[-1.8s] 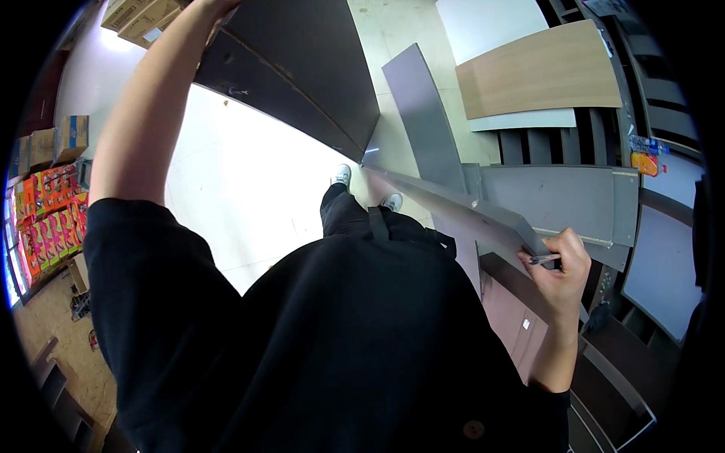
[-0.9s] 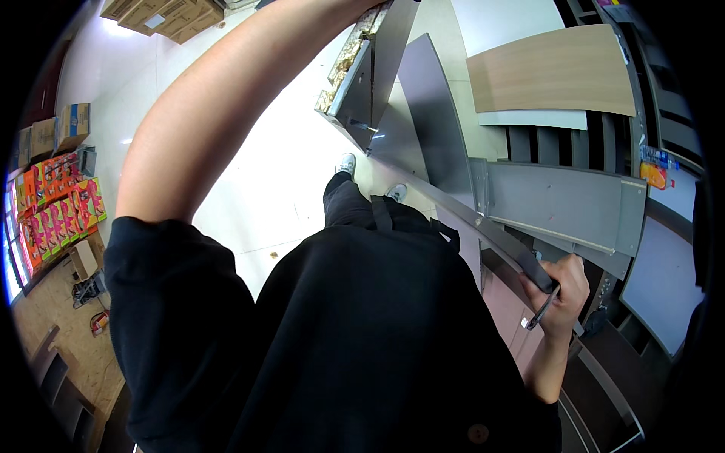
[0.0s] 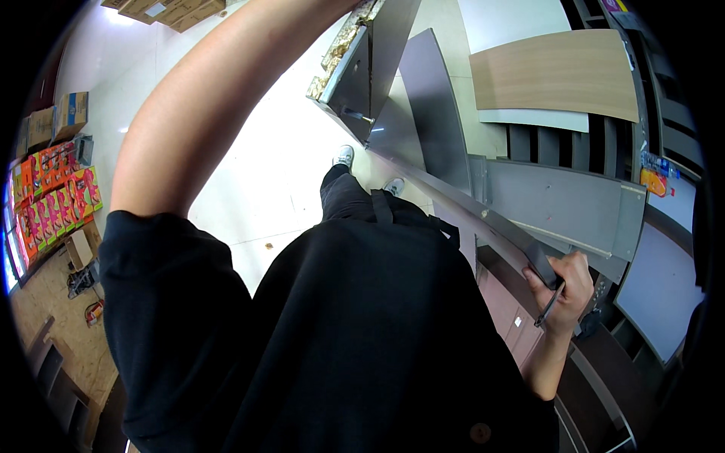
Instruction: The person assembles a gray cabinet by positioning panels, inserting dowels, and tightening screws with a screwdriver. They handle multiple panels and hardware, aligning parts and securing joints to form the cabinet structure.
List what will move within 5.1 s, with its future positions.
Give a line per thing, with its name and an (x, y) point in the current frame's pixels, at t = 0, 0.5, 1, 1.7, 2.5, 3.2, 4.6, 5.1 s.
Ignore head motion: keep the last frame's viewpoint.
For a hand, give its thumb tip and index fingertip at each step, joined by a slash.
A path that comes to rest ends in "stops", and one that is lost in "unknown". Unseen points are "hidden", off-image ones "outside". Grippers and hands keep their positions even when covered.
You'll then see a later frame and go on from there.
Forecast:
gray panel with raw chipboard edge and groove: (365, 63) (386, 69) (437, 105) (491, 130) (479, 121) (505, 112) (493, 59) (497, 63)
dark gray panel with finished edge: (476, 221) (483, 213) (493, 209) (506, 223) (500, 205) (523, 193) (491, 226) (404, 187)
long screwdriver with black and orange handle: (552, 301) (564, 283) (564, 269) (549, 264) (530, 269) (563, 239) (634, 330) (463, 276)
left hand: outside outside (516, 20)/(495, 18) (543, 80)/(534, 75) (539, 74)/(532, 61) (579, 72)/(563, 61) (464, 58)/(448, 39) (484, 50)/(463, 13)
right hand: (526, 271)/(547, 261) (535, 260)/(556, 248) (542, 248)/(562, 239) (535, 251)/(557, 244) (523, 241)/(550, 229) (551, 215)/(573, 210) (625, 306)/(619, 304) (493, 250)/(488, 243)

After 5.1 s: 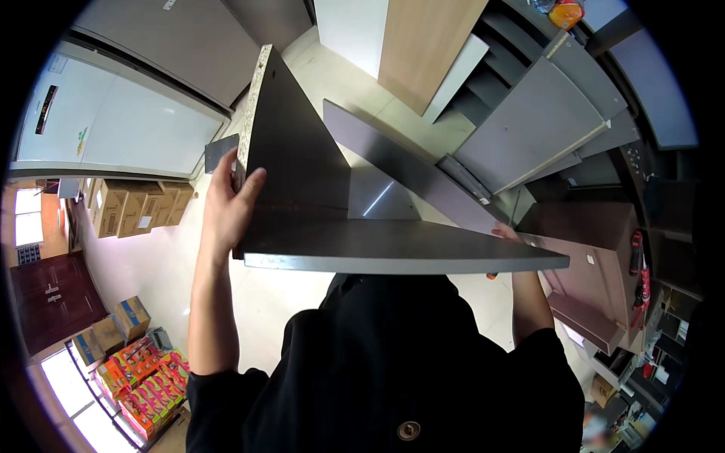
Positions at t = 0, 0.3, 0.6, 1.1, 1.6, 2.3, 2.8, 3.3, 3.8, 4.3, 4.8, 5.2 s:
gray panel with raw chipboard edge and groove: (289, 153) (285, 157) (271, 149) (257, 150) (225, 167) (205, 170) (240, 173) (265, 157) (285, 142) (294, 152) (297, 166) (314, 178)
dark gray panel with finished edge: (391, 241) (391, 259) (384, 263) (370, 264) (339, 276) (342, 278) (381, 282) (403, 268) (398, 259) (398, 262) (417, 270) (465, 263)
long screwdriver with black and orange handle: (493, 273) (478, 220) (476, 216) (467, 209) (432, 193) (435, 185) (461, 200) hidden hidden hidden (490, 210) (467, 232)
left hand: (261, 171)/(244, 153) (266, 188)/(265, 182) (243, 195)/(240, 164) (222, 203)/(220, 174) (193, 209)/(190, 187) (172, 212)/(170, 194) (199, 203)/(194, 184) (231, 189)/(222, 164) (270, 215)/(254, 214) (263, 220)/(261, 230) (236, 207)/(248, 194) (275, 282)/(275, 281)
right hand: (501, 231)/(496, 228) (481, 244)/(473, 239) (473, 241)/(467, 241) (462, 230)/(455, 237) (432, 211)/(433, 216) (428, 204)/(426, 216) (458, 230)/(458, 225) (471, 225)/(469, 213) (481, 230)/(477, 218) (485, 233)/(481, 222) (490, 238)/(487, 232) (479, 271)/(478, 271)

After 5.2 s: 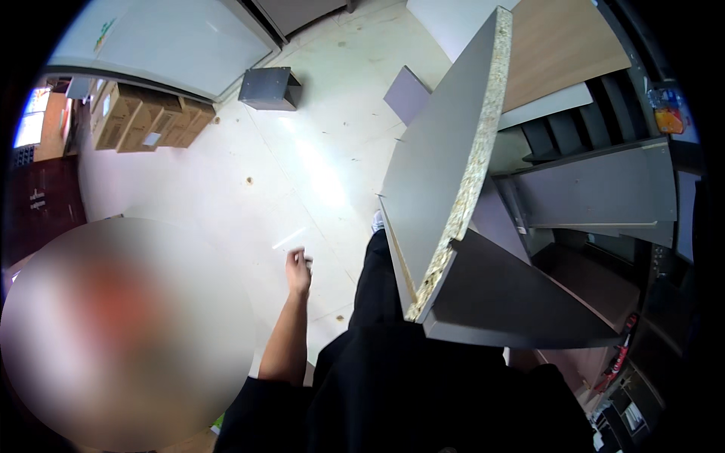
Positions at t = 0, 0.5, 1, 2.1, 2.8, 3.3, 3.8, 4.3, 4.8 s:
dark gray panel with finished edge: (504, 294) (495, 257) stops
long screwdriver with black and orange handle: (518, 267) (482, 283) (419, 275) (458, 375) (514, 349) (492, 356) (457, 355) (435, 369) (437, 366)
left hand: (304, 255)/(304, 254) (329, 253)/(326, 269) (331, 370)/(324, 379) (260, 290)/(265, 293) (373, 296)/(373, 296) (361, 415)/(356, 413) (322, 407)/(321, 403) (325, 409)/(323, 399) (336, 424)/(335, 418)
right hand: (509, 303)/(507, 302) (479, 300)/(478, 293) (419, 284)/(423, 280) (452, 368)/(449, 370) (503, 336)/(501, 335) (487, 371)/(484, 371) (446, 372)/(447, 372) (435, 386)/(437, 378) (440, 387)/(439, 388)

